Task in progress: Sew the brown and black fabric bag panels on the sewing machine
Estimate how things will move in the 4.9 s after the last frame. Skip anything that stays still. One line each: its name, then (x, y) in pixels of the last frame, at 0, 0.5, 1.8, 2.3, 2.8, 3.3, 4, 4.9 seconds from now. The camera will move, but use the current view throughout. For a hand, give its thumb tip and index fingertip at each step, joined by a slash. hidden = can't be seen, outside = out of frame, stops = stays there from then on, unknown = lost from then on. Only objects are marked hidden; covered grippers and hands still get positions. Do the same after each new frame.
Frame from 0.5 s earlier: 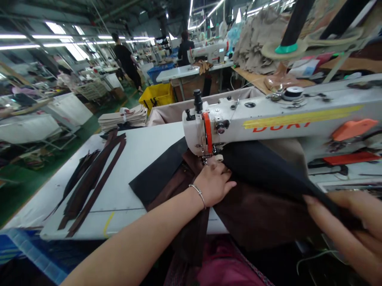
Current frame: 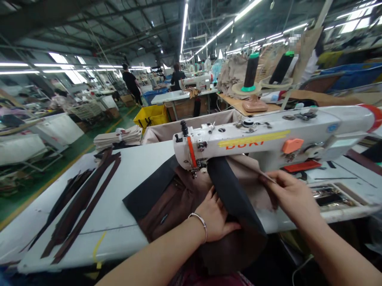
brown and black fabric bag panels: (206, 203) (199, 207) (201, 205) (199, 201) (203, 203) (201, 203) (196, 190) (196, 193)
left hand: (243, 228)/(238, 199) (156, 187)/(154, 180) (194, 274)/(205, 229) (180, 226)/(187, 212) (200, 229)/(201, 230) (204, 237)/(203, 237) (202, 209)/(203, 194) (196, 238)/(202, 232)
right hand: (265, 179)/(266, 179) (227, 231)/(205, 218) (265, 171)/(264, 159) (234, 250)/(212, 237) (233, 251)/(214, 242) (227, 253)/(212, 243) (213, 245)/(202, 228) (223, 247)/(211, 241)

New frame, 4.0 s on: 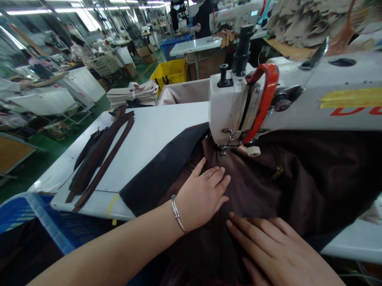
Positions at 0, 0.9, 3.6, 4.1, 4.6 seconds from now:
left hand: (229, 198)/(232, 180) (220, 237)/(230, 233) unknown
right hand: (244, 253)/(229, 226) (259, 258)/(241, 246) unknown

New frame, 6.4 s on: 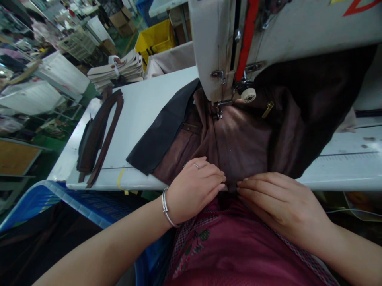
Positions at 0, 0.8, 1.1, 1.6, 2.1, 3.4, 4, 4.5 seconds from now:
brown and black fabric bag panels: (242, 139) (237, 136) (232, 122) (225, 115) (220, 118) (203, 102) (191, 90) (188, 87)
left hand: (224, 185)/(229, 182) (228, 160)/(229, 142) (227, 160)/(230, 143) (228, 166)/(228, 148) (220, 156)/(224, 152) (216, 144)/(222, 142) (212, 126)/(220, 126) (210, 121)/(218, 122)
right hand: (250, 199)/(238, 193) (244, 195)/(229, 184) (242, 182)/(229, 173) (237, 164)/(224, 154) (242, 164)/(231, 155) (236, 148)/(225, 142) (231, 135)/(223, 125) (230, 132)/(224, 121)

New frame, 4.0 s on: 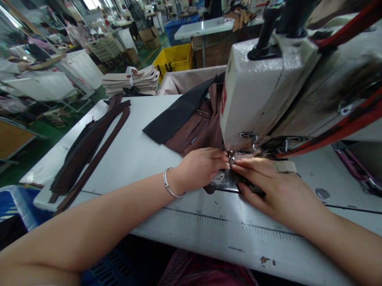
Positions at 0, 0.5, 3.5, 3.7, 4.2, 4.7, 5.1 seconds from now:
brown and black fabric bag panels: (206, 127) (203, 122) (146, 183) (146, 183) (146, 183) (146, 183) (156, 172)
short brown fabric strap: hidden hidden hidden hidden outside (214, 263) (227, 177)
left hand: (221, 167)/(230, 167) (220, 159)/(228, 161) outside/(335, 267) unknown

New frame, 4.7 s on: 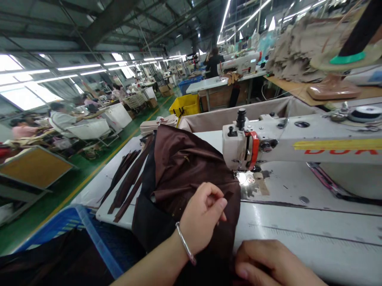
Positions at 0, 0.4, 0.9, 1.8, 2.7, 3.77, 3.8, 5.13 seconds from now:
brown and black fabric bag panels: (182, 191) (184, 188) (185, 182) (185, 180) (186, 181) (185, 180) (185, 181) (176, 204)
short brown fabric strap: (228, 234) (234, 190) (231, 185) (233, 188) (235, 183) (233, 180) (232, 180) hidden
left hand: (222, 194)/(221, 197) (231, 186)/(231, 185) (225, 175)/(229, 175) (233, 180)/(233, 182) (232, 181)/(235, 182) (230, 176)/(234, 179) (230, 176)/(234, 179) (141, 137)/(141, 142)
right hand: (238, 254)/(244, 266) (245, 205)/(237, 205) (244, 205)/(233, 204) (243, 207)/(232, 206) (246, 199)/(237, 187) (245, 196)/(235, 184) (245, 196)/(235, 184) unknown

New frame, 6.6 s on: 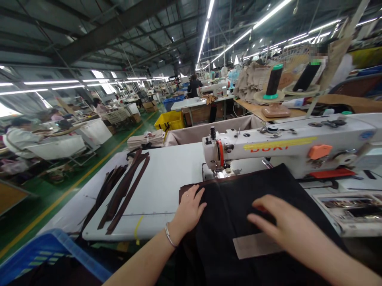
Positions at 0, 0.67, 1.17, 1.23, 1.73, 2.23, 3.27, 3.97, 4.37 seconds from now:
brown and black fabric bag panels: (251, 222) (252, 228) (235, 236) (228, 232) (264, 231) (257, 212) hidden (241, 193) (263, 204)
long brown fabric strip: (130, 195) (130, 195) (130, 195) (130, 195) (130, 195) (130, 195) (130, 195) (137, 166) (196, 209)
left hand: (205, 202)/(205, 188) (198, 195)/(199, 184) (202, 201)/(205, 188) (203, 202)/(206, 188) (216, 209)/(224, 196) (216, 201)/(219, 188) (166, 191)/(168, 188) (145, 180)/(146, 181) (193, 232)/(194, 227)
right hand: (256, 216)/(257, 206) (239, 232)/(229, 227) (222, 276)/(217, 275) (242, 246)/(241, 241) (293, 189)/(297, 180) (229, 199)/(222, 184) unknown

